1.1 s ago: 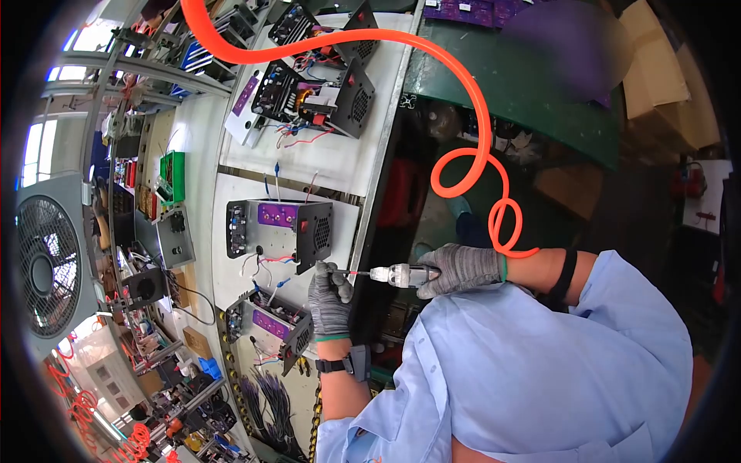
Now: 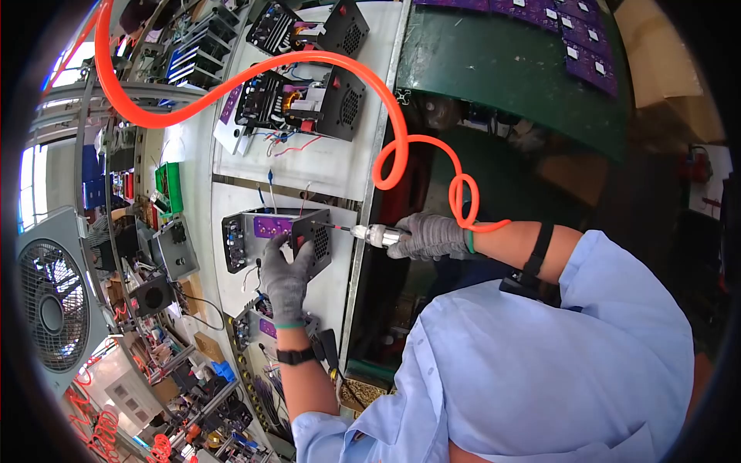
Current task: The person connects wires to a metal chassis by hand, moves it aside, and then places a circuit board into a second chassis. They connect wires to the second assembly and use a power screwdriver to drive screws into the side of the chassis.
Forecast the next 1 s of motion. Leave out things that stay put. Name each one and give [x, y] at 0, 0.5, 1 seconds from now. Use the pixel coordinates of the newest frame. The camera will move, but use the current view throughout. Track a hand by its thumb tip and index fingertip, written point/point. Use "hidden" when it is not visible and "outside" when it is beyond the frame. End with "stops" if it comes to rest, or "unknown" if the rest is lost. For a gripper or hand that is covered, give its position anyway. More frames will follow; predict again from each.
left hand: [305, 246]/[286, 241] [306, 236]/[296, 225] [305, 235]/[290, 225]

